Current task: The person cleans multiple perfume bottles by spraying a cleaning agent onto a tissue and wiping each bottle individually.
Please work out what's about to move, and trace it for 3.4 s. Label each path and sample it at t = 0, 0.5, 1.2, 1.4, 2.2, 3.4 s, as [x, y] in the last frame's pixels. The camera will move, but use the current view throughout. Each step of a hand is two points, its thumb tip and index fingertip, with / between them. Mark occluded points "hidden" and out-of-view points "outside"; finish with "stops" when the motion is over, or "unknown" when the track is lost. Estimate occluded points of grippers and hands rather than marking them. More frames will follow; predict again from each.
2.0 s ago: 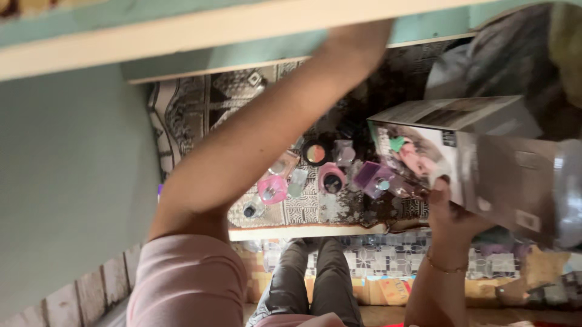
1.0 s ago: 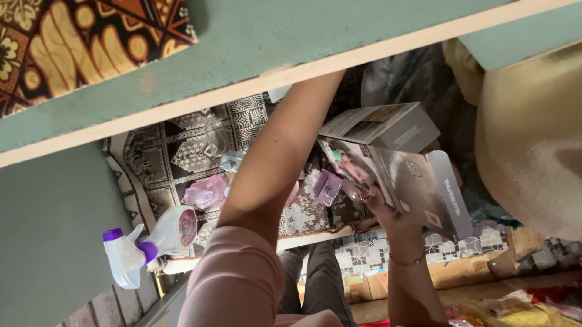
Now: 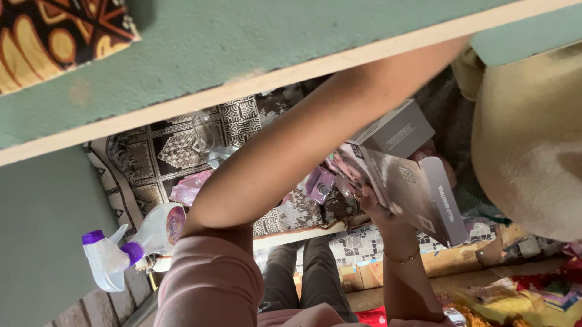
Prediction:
left hand: [451, 16]/[438, 26] [448, 51]/[476, 26] [395, 45]/[393, 37] [377, 42]/[376, 34] [276, 24]/[273, 18] [199, 19]/[196, 16]

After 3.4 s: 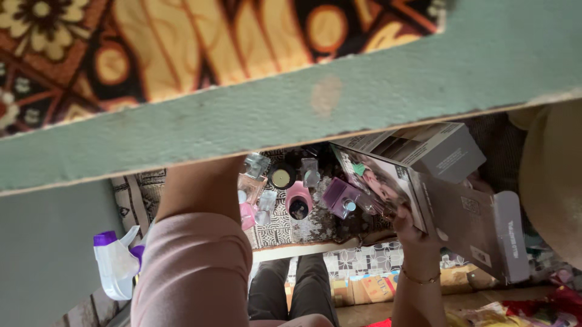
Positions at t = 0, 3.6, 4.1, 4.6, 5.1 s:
left hand: [234, 16]/[230, 13] [181, 50]/[177, 47] [170, 87]/[158, 82] [70, 103]/[63, 88] [137, 114]/[98, 92]
right hand: [405, 205]/[424, 184] [403, 199]/[462, 185] [410, 194]/[465, 190] [392, 191]/[423, 205] [426, 182]/[447, 188]

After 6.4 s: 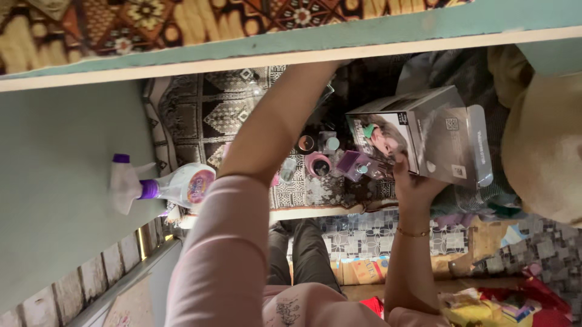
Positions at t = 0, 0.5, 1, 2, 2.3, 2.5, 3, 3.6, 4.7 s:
crumpled white wiping tissue: hidden hidden hidden hidden [341, 48] [319, 71] [263, 128] [198, 196] [214, 212]
left hand: [352, 25]/[353, 9] [392, 42]/[398, 27] [396, 51]/[403, 39] [219, 42]/[216, 29] [317, 58]/[325, 46] [252, 67]/[257, 62] [169, 94]/[172, 90] [207, 201]/[205, 185] [184, 262]/[178, 252]
right hand: [400, 156]/[440, 136] [400, 158]/[432, 139] [398, 158]/[422, 141] [403, 162]/[434, 145] [407, 162]/[457, 152] [409, 158]/[459, 149] [406, 149]/[455, 138] [387, 172]/[448, 136] [228, 263]/[217, 247]

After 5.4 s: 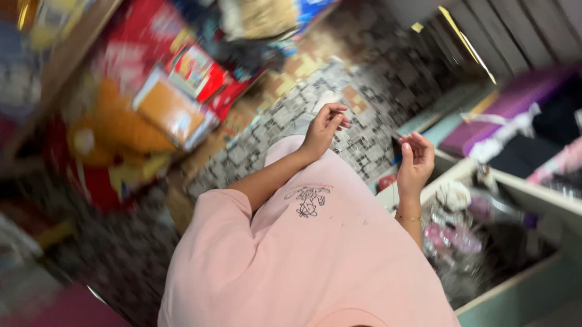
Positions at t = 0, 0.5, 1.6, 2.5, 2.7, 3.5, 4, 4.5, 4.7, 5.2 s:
left hand: [341, 117]/[346, 110] [204, 171]/[202, 164] [30, 297]/[28, 294] outside outside outside outside outside outside outside
right hand: [406, 145]/[412, 136] [252, 148]/[247, 140] outside outside outside outside outside outside outside outside

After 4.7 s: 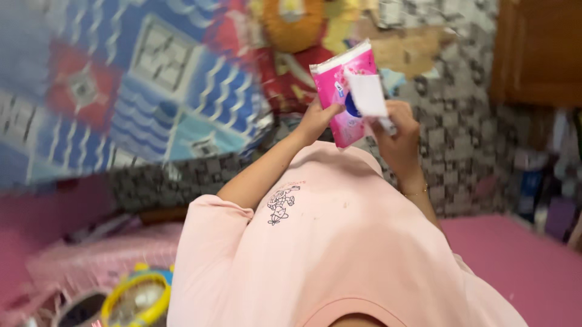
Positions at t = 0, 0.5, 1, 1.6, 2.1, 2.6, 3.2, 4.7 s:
pink tissue pack: [346, 94] [531, 79] outside outside outside hidden outside hidden
bunch of white tissue sheets: [367, 95] outside outside outside outside outside hidden hidden
left hand: [341, 106]/[343, 93] [501, 92]/[501, 78] outside outside outside outside outside unknown
right hand: [371, 117]/[374, 112] outside outside outside outside outside unknown

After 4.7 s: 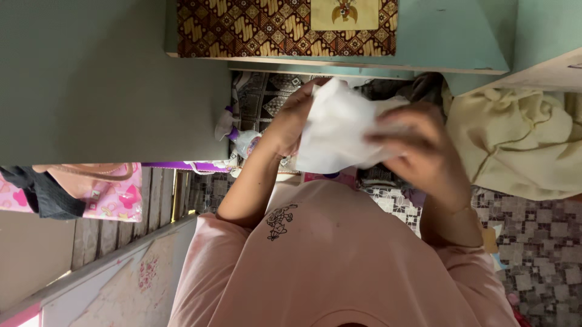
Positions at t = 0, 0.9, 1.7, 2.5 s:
bunch of white tissue sheets: [344, 125] [329, 61] [354, 51] outside
single white tissue sheet: hidden [346, 123] [345, 146] [333, 136]
left hand: [323, 94]/[340, 85] [295, 70]/[300, 60] [310, 40]/[314, 20] [311, 34]/[290, 8]
right hand: [369, 152]/[371, 135] [376, 166]/[372, 158] [337, 136]/[335, 125] outside

